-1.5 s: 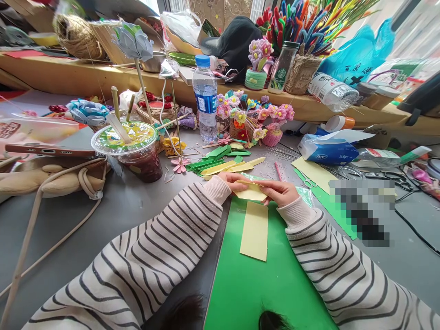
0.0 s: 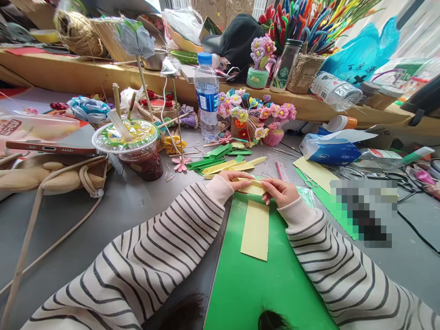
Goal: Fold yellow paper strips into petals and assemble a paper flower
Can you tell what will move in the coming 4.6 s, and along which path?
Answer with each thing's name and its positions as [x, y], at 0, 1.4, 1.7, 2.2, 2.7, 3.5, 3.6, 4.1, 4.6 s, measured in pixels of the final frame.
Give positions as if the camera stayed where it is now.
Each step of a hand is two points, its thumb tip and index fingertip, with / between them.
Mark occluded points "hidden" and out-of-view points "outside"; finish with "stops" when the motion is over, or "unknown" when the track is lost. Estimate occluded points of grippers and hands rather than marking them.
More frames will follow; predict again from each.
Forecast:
yellow paper strip: [252, 187] [256, 179] [258, 180] [262, 179] [260, 182] [257, 182] [258, 183] [255, 188] [250, 194]
right hand: [262, 183]/[257, 183] [269, 179]/[269, 178] [270, 176]/[267, 179] [273, 174]/[271, 177] [272, 175]/[270, 178] [269, 177]/[273, 174] [269, 177]/[273, 172] [266, 179]/[265, 180] [261, 185]/[258, 184]

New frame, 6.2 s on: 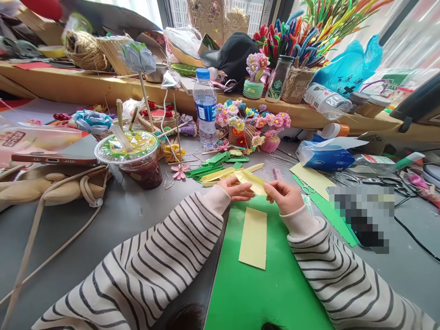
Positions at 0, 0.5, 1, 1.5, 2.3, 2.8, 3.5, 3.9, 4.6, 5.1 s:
yellow paper strip: [251, 182] [244, 186] [243, 185] [241, 185] [244, 187] [249, 193] [258, 181] [260, 182] stops
left hand: [254, 185]/[253, 182] [259, 194]/[254, 187] [256, 193]/[249, 186] [257, 191]/[250, 184] [257, 194]/[245, 184] [260, 205]/[248, 178] [267, 196]/[263, 198] [264, 194]/[263, 200] [264, 202]/[262, 201] [264, 202]/[264, 201]
right hand: [264, 186]/[263, 190] [258, 190]/[257, 192] [261, 193]/[258, 192] [260, 196]/[255, 194] [256, 193]/[258, 195] [256, 192]/[254, 192] [262, 183]/[263, 185] [273, 176]/[266, 185] [269, 178]/[265, 181] [269, 177]/[266, 182]

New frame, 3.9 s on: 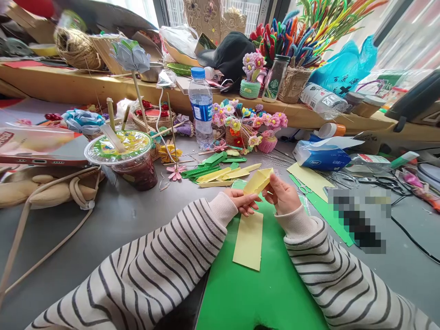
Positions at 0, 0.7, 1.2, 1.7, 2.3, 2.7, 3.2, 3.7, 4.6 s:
yellow paper strip: [257, 182] [257, 186] [257, 186] [255, 184] [255, 182] [254, 184] [252, 185] [248, 189] [251, 193]
left hand: [261, 195]/[260, 201] [261, 203]/[259, 202] [261, 203]/[261, 202] [261, 201]/[260, 201] [259, 196]/[260, 198] [257, 193]/[255, 194] [258, 195]/[254, 194] [258, 193]/[254, 193] [260, 197]/[257, 197]
right hand: [269, 176]/[263, 185] [266, 178]/[262, 181] [266, 178]/[262, 182] [263, 179]/[261, 186] [257, 185]/[260, 193] [256, 185]/[260, 194] [258, 183]/[257, 190] [255, 187]/[256, 196] [264, 180]/[265, 192]

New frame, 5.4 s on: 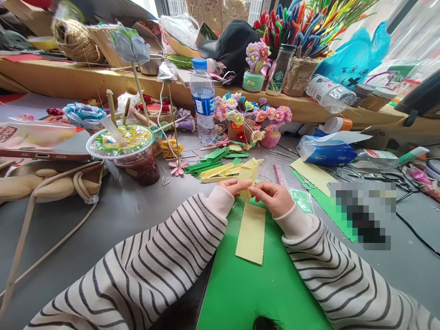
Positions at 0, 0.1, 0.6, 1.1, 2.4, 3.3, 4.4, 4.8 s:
yellow paper strip: [247, 178] [247, 178] [246, 178] [245, 177] [239, 176] [238, 178] [242, 180] [245, 183]
left hand: [252, 182]/[253, 185] [252, 182]/[253, 184] [251, 181]/[252, 184] [252, 181]/[252, 183] [247, 175]/[246, 176] [253, 182]/[250, 182] [256, 186]/[255, 184] [259, 191]/[257, 187]
right hand: [250, 190]/[251, 197] [250, 190]/[252, 197] [248, 192]/[249, 199] [249, 190]/[250, 199] [257, 189]/[253, 189] [258, 187]/[253, 188] [259, 187]/[262, 197] [258, 187]/[264, 199]

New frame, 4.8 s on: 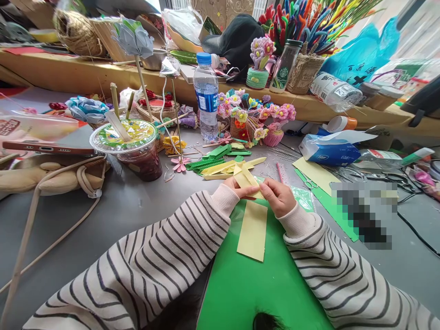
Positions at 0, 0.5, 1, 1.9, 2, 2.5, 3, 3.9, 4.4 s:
yellow paper strip: [247, 181] [247, 181] [245, 178] [240, 174] [241, 173] [251, 182] [260, 192] [257, 188] [254, 190]
left hand: [262, 189]/[260, 185] [261, 187]/[258, 184] [260, 185]/[255, 181] [256, 179]/[252, 179] [258, 181]/[253, 181] [266, 194]/[260, 193] [268, 202]/[264, 200] [258, 186]/[252, 191] [256, 179]/[254, 187]
right hand: [261, 185]/[266, 197] [261, 185]/[264, 195] [262, 183]/[263, 195] [261, 186]/[259, 189] [261, 185]/[259, 190] [265, 184]/[268, 197] [264, 183]/[268, 192] [264, 183]/[259, 182] [258, 188]/[252, 184]

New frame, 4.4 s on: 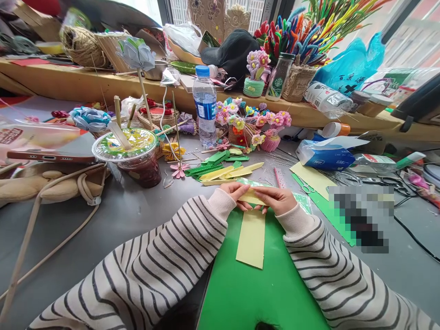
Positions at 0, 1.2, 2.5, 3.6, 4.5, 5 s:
right hand: [256, 194]/[250, 190] [262, 182]/[255, 192] [259, 191]/[254, 188] [259, 191]/[253, 190] [261, 188]/[261, 193] [260, 188]/[259, 192]

